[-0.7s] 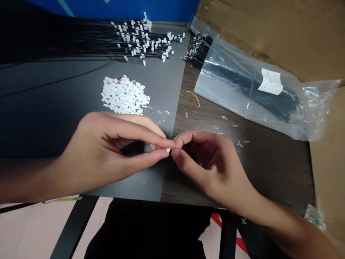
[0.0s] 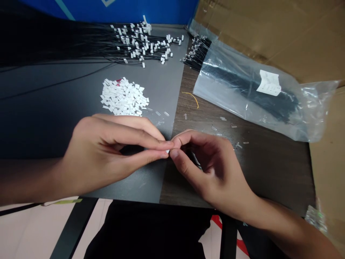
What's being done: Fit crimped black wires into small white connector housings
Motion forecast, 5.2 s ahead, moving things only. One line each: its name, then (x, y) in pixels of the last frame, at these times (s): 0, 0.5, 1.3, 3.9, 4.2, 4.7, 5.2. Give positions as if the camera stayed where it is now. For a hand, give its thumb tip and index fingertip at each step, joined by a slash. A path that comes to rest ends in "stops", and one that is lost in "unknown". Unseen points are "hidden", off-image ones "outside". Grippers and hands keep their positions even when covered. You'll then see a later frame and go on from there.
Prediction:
white connector housing: (168, 151) (170, 146) (135, 78) hidden hidden hidden hidden
crimped black wire: (194, 157) (191, 153) (170, 122) hidden hidden hidden hidden
white connector housing: hidden hidden hidden hidden (159, 133) (162, 139) (165, 142)
crimped black wire: hidden hidden hidden hidden (205, 145) (200, 151) (197, 156)
left hand: (173, 152)/(182, 155) (170, 147)/(184, 141) (152, 95)/(143, 85) (161, 125)/(159, 128) (169, 136)/(164, 138) (163, 142)/(173, 141) (167, 155)/(172, 145)
right hand: (156, 159)/(172, 163) (154, 156)/(169, 157) (170, 155)/(158, 155) (223, 106)/(213, 115) (184, 132)/(179, 138) (174, 144)/(172, 149) (170, 146)/(172, 153)

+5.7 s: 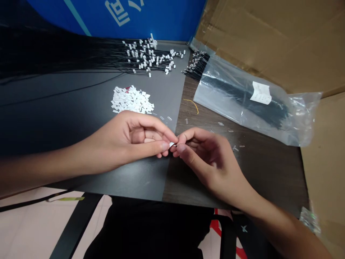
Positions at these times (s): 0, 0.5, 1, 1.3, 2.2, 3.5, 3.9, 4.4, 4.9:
crimped black wire: (176, 145) (175, 146) (175, 147) (176, 147) (175, 149) (196, 156) (195, 156) (195, 156) (198, 156)
left hand: (172, 155)/(180, 148) (171, 155)/(177, 147) (172, 154)/(176, 147) (176, 156)/(175, 149) (171, 150)/(176, 153) (170, 146)/(179, 151) (173, 146)/(182, 154) (175, 146)/(178, 154) (178, 146)/(176, 150)
right hand: (158, 161)/(176, 155) (157, 161)/(176, 155) (157, 160)/(175, 156) (157, 159)/(178, 156) (162, 159)/(177, 156) (160, 159)/(175, 158) (159, 155)/(173, 155) (163, 153)/(173, 155) (165, 157)/(174, 155)

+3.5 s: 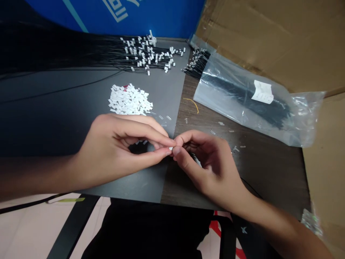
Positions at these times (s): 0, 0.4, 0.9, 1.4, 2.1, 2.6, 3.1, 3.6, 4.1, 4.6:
white connector housing: (171, 148) (170, 149) (170, 148) (170, 147) (170, 151) (171, 150) (170, 146) (179, 119) outside outside
crimped black wire: (195, 158) (194, 157) (195, 157) (197, 157) (194, 155) (193, 154) (198, 155) (209, 141) (162, 97) outside
left hand: (168, 147)/(178, 152) (171, 147)/(180, 155) (174, 147)/(177, 156) (176, 147)/(175, 151) (173, 148)/(175, 156) (173, 149)/(175, 156) (172, 148)/(175, 152) (172, 137)/(179, 119) (181, 109)/(174, 117) outside
right hand: (157, 160)/(173, 159) (156, 157)/(171, 156) (162, 154)/(171, 156) (163, 158)/(173, 157) (170, 155)/(175, 160) (173, 152)/(173, 162) (172, 149)/(172, 156) (179, 130)/(175, 143) (67, 32)/(108, 45) (189, 75)/(188, 74)

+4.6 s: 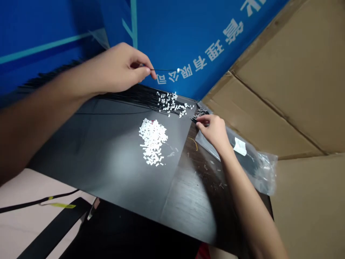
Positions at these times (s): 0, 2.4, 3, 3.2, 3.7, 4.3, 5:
crimped black wire: hidden hidden (200, 172) (197, 172) (184, 165) (183, 168) (182, 167)
left hand: (151, 77)/(153, 81) (178, 168)/(173, 169) (181, 167)/(180, 160) (183, 172)/(181, 166) (186, 174)/(182, 164) (178, 176)/(182, 168) (181, 173)/(179, 169)

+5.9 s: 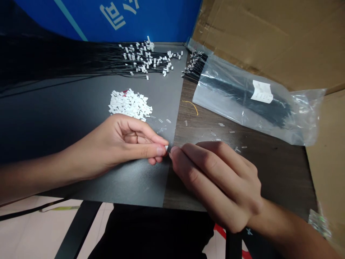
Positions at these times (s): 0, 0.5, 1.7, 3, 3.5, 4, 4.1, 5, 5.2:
white connector housing: (166, 147) (167, 148) (166, 154) (167, 151) (136, 74) hidden hidden hidden hidden
crimped black wire: (169, 151) (169, 153) (168, 156) (193, 159) (171, 118) (6, 5) outside hidden hidden
white connector housing: hidden hidden hidden hidden (180, 157) (172, 147) (172, 146) (158, 129) (149, 116)
left hand: (172, 156)/(159, 156) (171, 158)/(163, 155) (165, 165)/(164, 159) (175, 155)/(172, 153) (155, 84)/(139, 86) unknown
right hand: (176, 164)/(170, 163) (175, 162)/(168, 162) (171, 162)/(164, 161) (162, 157)/(166, 163) (183, 147)/(178, 148) (184, 153)/(180, 157) (185, 153)/(180, 158) (137, 142)/(152, 134) (152, 115)/(158, 112)

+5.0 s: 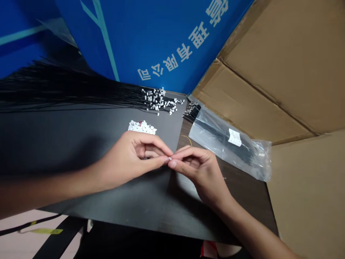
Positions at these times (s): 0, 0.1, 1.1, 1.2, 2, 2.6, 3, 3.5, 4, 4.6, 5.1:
white connector housing: (170, 158) (165, 148) (165, 151) (165, 152) (167, 170) (169, 172) (169, 172) (169, 172) (169, 172) hidden hidden
crimped black wire: hidden hidden (230, 84) (225, 98) (198, 179) (191, 179) (196, 188) (197, 187) (199, 182) (174, 175) (171, 177)
left hand: (173, 161)/(173, 160) (168, 154)/(170, 150) (168, 157)/(170, 153) (168, 159)/(169, 154) (171, 176)/(172, 174) (172, 180)/(178, 174) (175, 181)/(174, 174) (175, 174)/(174, 177) (175, 177)/(175, 175) (174, 184)/(169, 184) (178, 192)/(170, 190)
right hand: (158, 167)/(167, 162) (163, 146)/(167, 143) (301, 36)/(246, 61) unknown

